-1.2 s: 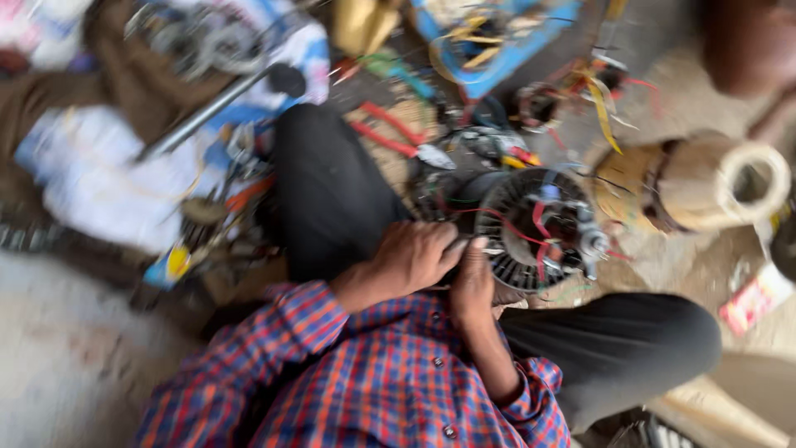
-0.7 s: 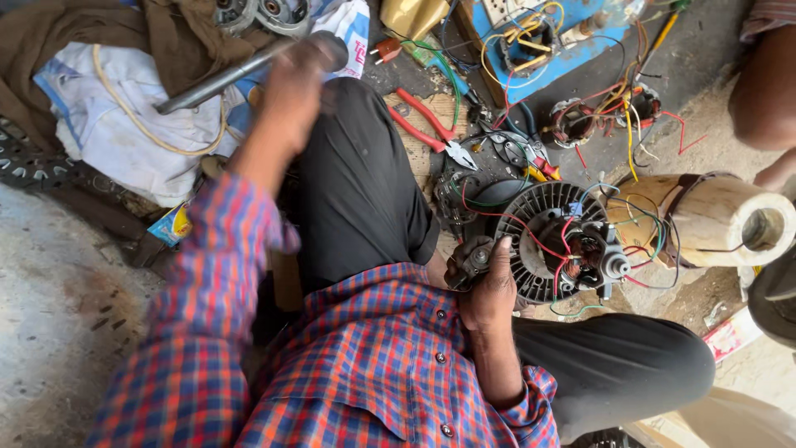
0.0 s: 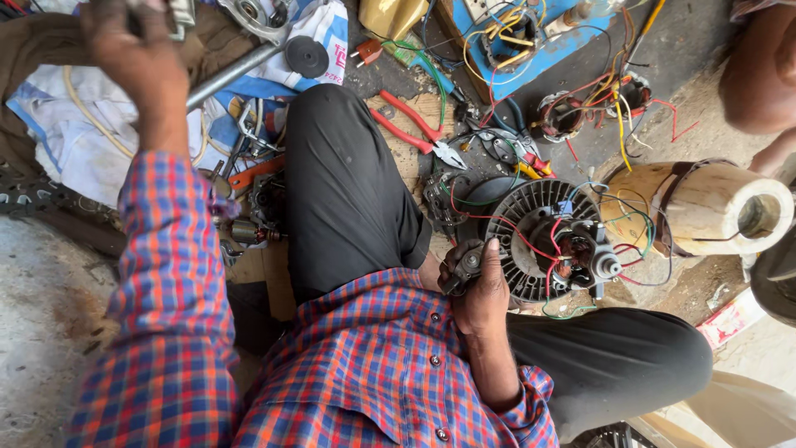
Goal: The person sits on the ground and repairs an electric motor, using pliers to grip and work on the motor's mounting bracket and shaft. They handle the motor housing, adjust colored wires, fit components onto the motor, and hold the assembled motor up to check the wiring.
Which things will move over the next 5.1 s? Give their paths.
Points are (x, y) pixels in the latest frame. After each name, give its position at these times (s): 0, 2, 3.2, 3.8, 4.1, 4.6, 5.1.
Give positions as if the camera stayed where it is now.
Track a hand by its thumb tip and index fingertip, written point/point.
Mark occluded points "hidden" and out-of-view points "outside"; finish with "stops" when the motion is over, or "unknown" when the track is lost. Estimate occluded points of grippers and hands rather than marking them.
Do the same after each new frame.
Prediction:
electric motor with round black vented housing and colored wires: (552, 243) (552, 243) (552, 243) (552, 243) (552, 243) (552, 243) (553, 266)
grey metal motor end bracket: (463, 266) (454, 268) (457, 267) (455, 268) (467, 267) (495, 288) (641, 364)
left hand: outside (589, 231)/(595, 219) (472, 246)/(455, 238) (468, 241)/(443, 242) (474, 251)/(456, 245) (483, 285)/(478, 274) (593, 274)/(597, 265)
right hand: (498, 242)/(461, 256) (471, 280)/(479, 254) (480, 251)/(447, 251) (482, 251)/(451, 252) (491, 258)/(457, 259) (507, 287)/(468, 280) (701, 377)/(632, 359)

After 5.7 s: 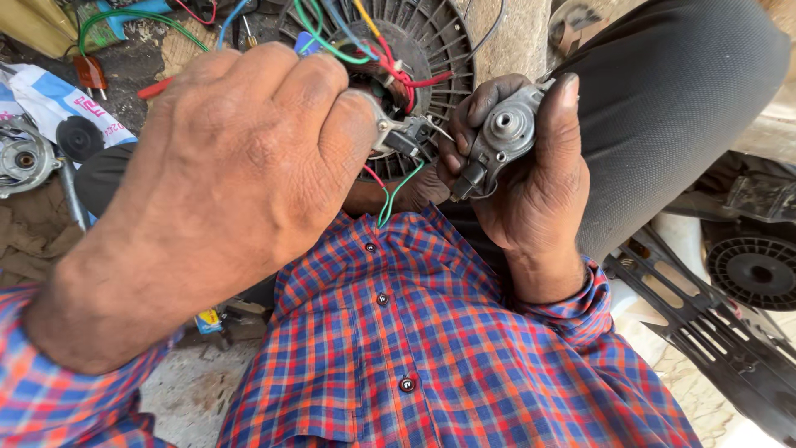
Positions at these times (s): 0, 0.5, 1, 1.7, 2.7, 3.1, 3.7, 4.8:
electric motor with round black vented housing and colored wires: (373, 87) (368, 92) (367, 93) (364, 93) (366, 97) (365, 98) (364, 101) (361, 116)
grey metal motor end bracket: (500, 134) (506, 138) (500, 136) (495, 131) (489, 125) stops
left hand: (351, 133)/(339, 122) (357, 143)/(343, 115) (347, 146)/(341, 122) (361, 146)/(342, 102) (353, 136)/(336, 121) (352, 146)/(327, 103) (348, 134)/(340, 109) (333, 148)/(321, 132)
right hand: (587, 83)/(479, 127) (590, 90)/(482, 130) (581, 92)/(482, 131) (576, 84)/(477, 123) (566, 80)/(470, 124) (568, 80)/(474, 122) (571, 76)/(473, 120) (562, 85)/(473, 122)

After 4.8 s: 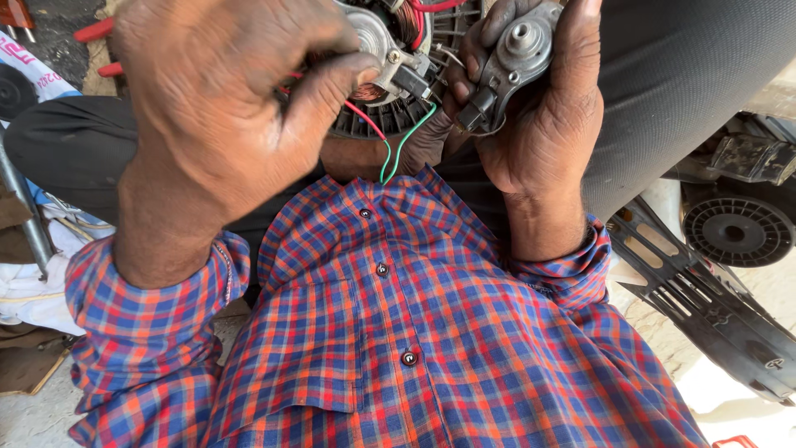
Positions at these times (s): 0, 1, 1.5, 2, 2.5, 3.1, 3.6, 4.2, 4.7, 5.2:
electric motor with round black vented housing and colored wires: (379, 44) (375, 81) (373, 87) (374, 87) (354, 47) (376, 48) (374, 34) (375, 44) (371, 49) (373, 55)
left hand: (352, 77)/(342, 54) (356, 93)/(339, 58) (336, 109)/(327, 79) (319, 115)/(317, 87) (178, 63)/(180, 27) (348, 59)/(344, 36) (342, 56)/(350, 27) (360, 64)/(345, 39) (344, 73)/(329, 10) (352, 61)/(306, 8)
right hand: (607, 10)/(498, 58) (598, 18)/(510, 39) (601, 27)/(508, 52) (601, 23)/(508, 45) outside/(496, 45) (604, 2)/(490, 44) (607, 2)/(494, 42) outside/(495, 47) (612, 9)/(497, 47) outside/(495, 41)

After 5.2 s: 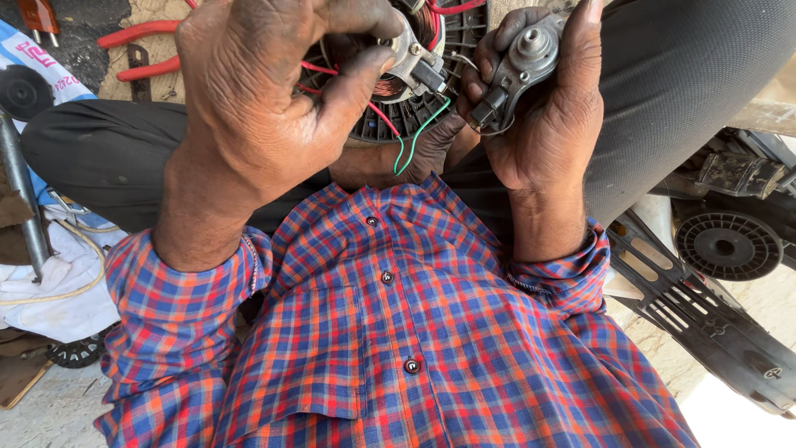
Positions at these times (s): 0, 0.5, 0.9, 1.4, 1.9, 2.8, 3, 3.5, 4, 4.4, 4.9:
left hand: (379, 56)/outside (379, 73)/outside (387, 62)/outside (388, 53)/outside (392, 62)/outside (372, 70)/(379, 16) (380, 67)/(378, 20) (382, 67)/(380, 48) unknown
right hand: (617, 10)/(504, 50) (616, 21)/(506, 50) (615, 25)/(505, 53) (620, 1)/(508, 48) outside/(508, 48) (617, 13)/(508, 50) (619, 7)/(506, 53) (619, 13)/(508, 56) (610, 27)/(511, 60) (617, 10)/(508, 55) (616, 19)/(509, 52)

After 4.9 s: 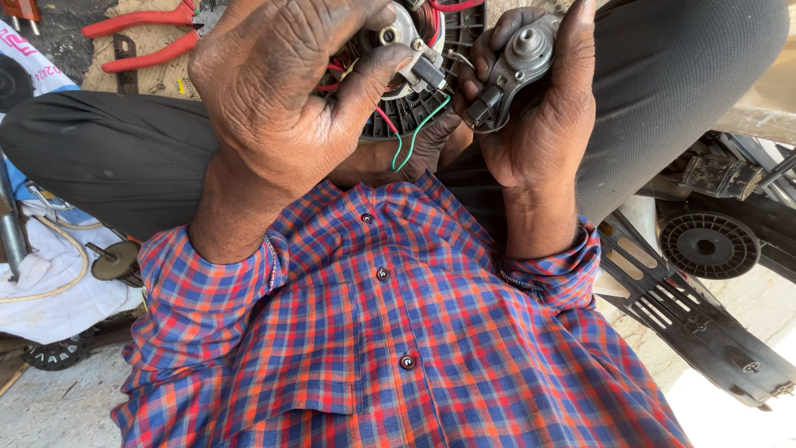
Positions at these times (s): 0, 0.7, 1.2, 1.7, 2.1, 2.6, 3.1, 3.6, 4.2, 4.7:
electric motor with round black vented housing and colored wires: (398, 47) (397, 49) (394, 45) (393, 44) (395, 38) (397, 31) (390, 36) (341, 49) (321, 26) (337, 33)
grey metal motor end bracket: (519, 62) (520, 63) (520, 62) (519, 64) (519, 61) (519, 61) (520, 61) (552, 122) (463, 203) (398, 200)
left hand: (394, 64)/(376, 6) (385, 57)/outside (380, 51)/outside (392, 49)/outside (396, 57)/outside (398, 42)/outside (421, 40)/outside (412, 66)/outside (436, 15)/(410, 6) (445, 11)/outside
right hand: (605, 20)/(502, 51) (604, 18)/(501, 52) (609, 11)/(503, 52) (609, 11)/(505, 50) (607, 3)/(505, 47) (603, 3)/(507, 38) (607, 1)/(511, 36) (645, 76)/(520, 126) (496, 156)/(440, 201) (398, 153)/(376, 188)

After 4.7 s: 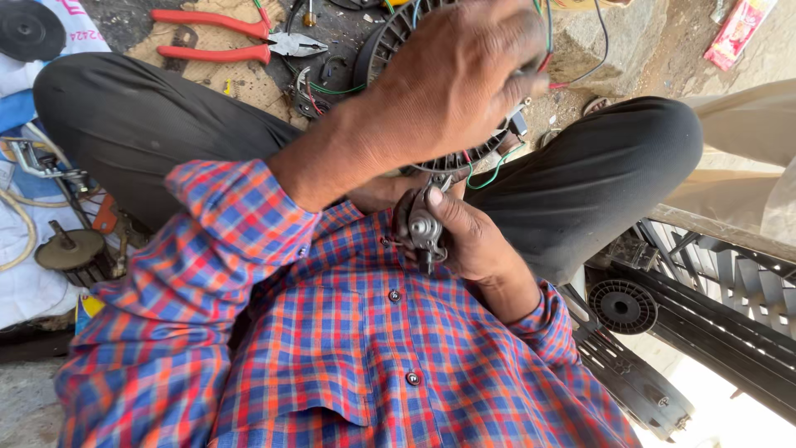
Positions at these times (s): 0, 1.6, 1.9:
left hand: (536, 90)/(521, 63) (241, 35)/(237, 7) (211, 57)/(214, 10)
right hand: (437, 188)/(403, 216) (205, 78)/(222, 81) (329, 285)/(310, 231)

